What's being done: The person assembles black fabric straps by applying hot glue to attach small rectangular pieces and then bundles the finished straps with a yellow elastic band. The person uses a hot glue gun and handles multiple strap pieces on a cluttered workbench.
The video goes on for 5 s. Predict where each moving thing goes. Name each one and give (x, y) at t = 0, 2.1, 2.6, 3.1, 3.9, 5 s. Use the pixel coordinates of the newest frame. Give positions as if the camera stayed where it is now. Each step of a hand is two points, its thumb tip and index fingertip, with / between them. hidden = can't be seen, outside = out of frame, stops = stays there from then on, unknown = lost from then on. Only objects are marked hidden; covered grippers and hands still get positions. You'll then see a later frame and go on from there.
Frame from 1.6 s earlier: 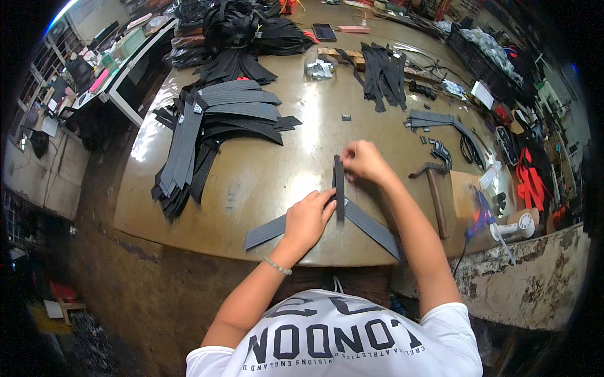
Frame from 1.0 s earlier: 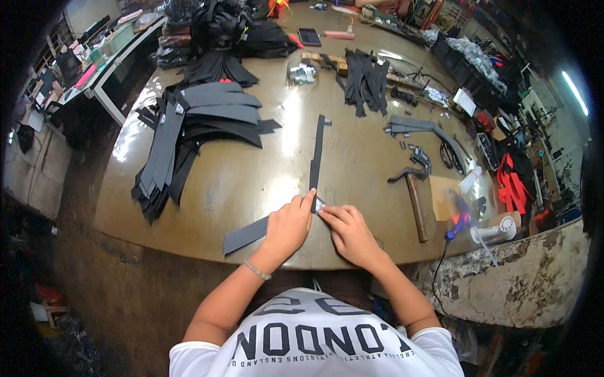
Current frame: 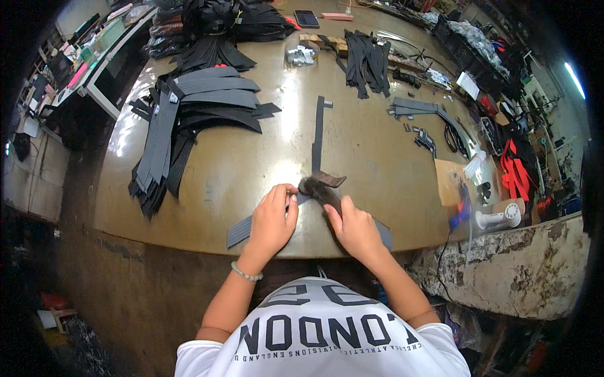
claw hammer with wooden handle: (329, 199) (405, 186) stops
long black fabric strip: hidden hidden hidden hidden (347, 138) (339, 160)
small bunch of labels: hidden hidden hidden hidden (312, 207) (297, 254)
right hand: (329, 209)/(342, 207) (401, 197)/(415, 196) (399, 119)/(404, 115) (378, 87)/(382, 87) (333, 208)/(328, 206) (359, 69)/(363, 71)

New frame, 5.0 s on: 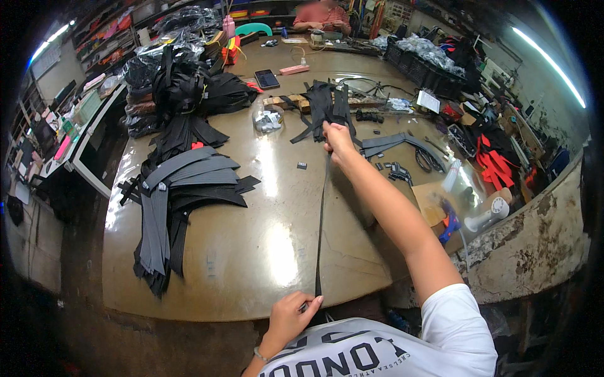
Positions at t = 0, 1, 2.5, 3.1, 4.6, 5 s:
blue hot glue gun: (449, 219) (449, 219) (452, 207) (453, 207) (449, 200) hidden
long black fabric strip: (322, 215) (317, 231) (305, 233) (305, 231) stops
left hand: (321, 300)/(312, 302) (322, 299)/(315, 303) (325, 309)/(324, 297) (323, 310)/(322, 298) (323, 310)/(320, 300) (321, 312)/(319, 301)
right hand: (323, 121)/(328, 122) (312, 241)/(311, 242) (453, 212)/(460, 225) (449, 202)/(460, 196) (447, 208)/(455, 223) (409, 127)/(410, 127)

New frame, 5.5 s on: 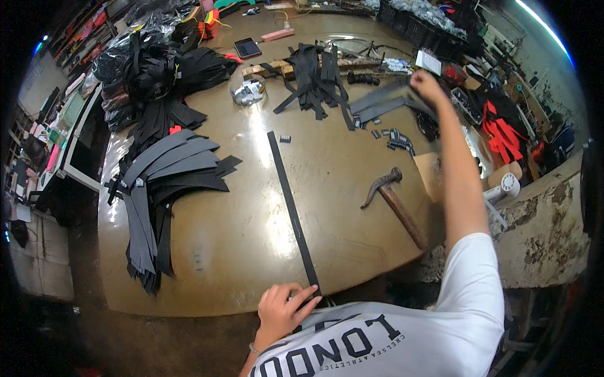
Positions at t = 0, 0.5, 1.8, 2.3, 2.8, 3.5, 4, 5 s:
blue hot glue gun: hidden hidden (455, 180) (447, 155) (325, 201) (434, 172) (459, 187) (459, 187)
grey V-shaped strap: (409, 83) (290, 193) (298, 227) (298, 228) (300, 229) (298, 228) (299, 229) (302, 254)
small grey rectangular tag: (285, 139) (285, 139) (285, 139) (285, 139) (285, 139) (285, 139) (285, 139) (315, 260)
left hand: (316, 297)/(313, 287) (317, 296)/(314, 286) (293, 250)/(299, 232) (293, 246)/(291, 230) (296, 245)/(293, 230) (290, 247)/(286, 231) (290, 246)/(284, 231) (294, 270)/(289, 255)
right hand: (407, 80)/(410, 78) (303, 198)/(297, 176) (358, 211)/(376, 195) (442, 158)/(449, 154) (327, 210)/(342, 185) (431, 178)/(438, 174) (328, 145)/(325, 139) (322, 265)/(315, 258)

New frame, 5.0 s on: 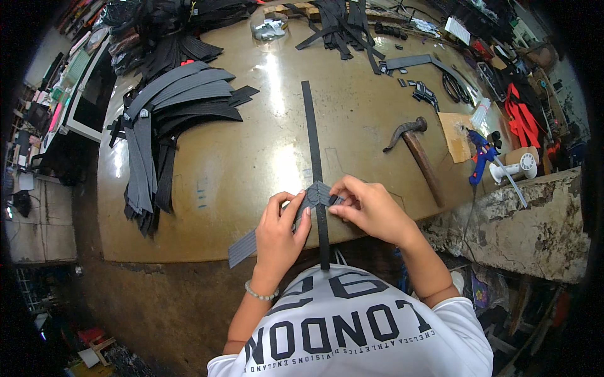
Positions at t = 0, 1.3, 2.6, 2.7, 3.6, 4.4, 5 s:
claw hammer with wooden handle: (418, 154) (418, 154) (418, 154) (418, 154) (418, 154) (372, 193) (424, 130)
long black fabric strip: (317, 173) (317, 173) (317, 170) (316, 169) (318, 168) (321, 170) (305, 152)
grey V-shaped strap: (318, 193) (317, 196) (319, 195) (320, 195) (319, 195) (320, 195) (284, 181)
left hand: (307, 213)/(302, 194) (298, 253)/(309, 240) (317, 203)/(307, 199) (318, 203)/(308, 199) (319, 204)/(321, 181) (296, 210)/(291, 202) (291, 199)/(308, 189)
right hand: (338, 208)/(331, 200) (327, 204)/(332, 196) (327, 194)/(329, 183) (320, 178)/(327, 174) (345, 217)/(329, 202) (361, 210)/(371, 209) (356, 170)/(317, 183)

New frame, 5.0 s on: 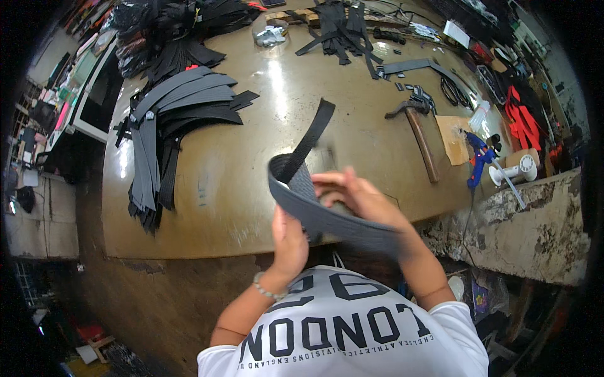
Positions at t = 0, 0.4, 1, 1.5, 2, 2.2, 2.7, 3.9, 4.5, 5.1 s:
blue hot glue gun: (480, 154) (480, 154) (480, 154) (480, 154) (480, 143) (390, 147) (363, 158) (476, 158) stops
long black fabric strip: (300, 154) (327, 181) (314, 181) (316, 179) (325, 186) stops
grey V-shaped strap: (280, 182) (329, 203) (312, 178) (314, 176) (319, 176) (323, 173) stops
small white printed label: hidden hidden hidden hidden hidden hidden hidden (314, 199) (344, 202) (333, 219)
small bunch of labels: hidden hidden hidden hidden hidden hidden hidden (307, 190) (258, 221) (294, 216)
left hand: (286, 198)/(303, 189) (315, 199)/(311, 192) (304, 181)/(300, 174) (306, 186)/(311, 174) (308, 195)/(308, 182) (310, 194)/(311, 181) (310, 194)/(312, 180) (298, 184)/(293, 154) (252, 189)/(259, 187) (322, 208)/(321, 206)
right hand: (349, 171)/(312, 184) (321, 188)/(321, 202) (317, 175)/(308, 160) (344, 241)/(334, 233) (468, 142)/(477, 143) (388, 164)/(396, 139) (359, 170)/(371, 142) (318, 202)/(309, 202) (338, 214)/(332, 196) (333, 233)/(329, 193)

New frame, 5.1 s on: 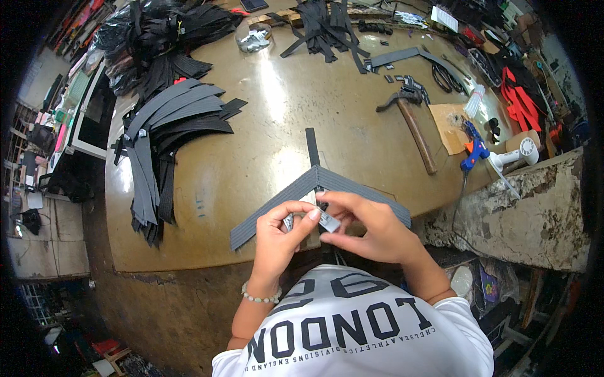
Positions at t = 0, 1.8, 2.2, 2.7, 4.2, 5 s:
claw hammer with wooden handle: (412, 126) (412, 126) (412, 126) (412, 126) (372, 171) (414, 149)
long black fabric strip: (315, 163) (315, 163) (315, 163) (323, 166) (314, 150) hidden
grey V-shaped strap: (316, 174) (319, 177) (320, 176) (320, 179) (319, 176) (167, 62)
small white printed label: (327, 221) (313, 179) (316, 176) (310, 179) (311, 180) (165, 64)
left hand: (316, 212)/(315, 209) (309, 186)/(298, 185) (312, 187)/(307, 182) (311, 186)/(307, 182) (297, 180)/(294, 163) (151, 90)/(150, 90)
right hand: (328, 236)/(320, 196) (321, 180)/(328, 177) (337, 207)/(342, 193) (324, 160)/(317, 157) (373, 174)/(385, 178) (412, 152)/(425, 151)

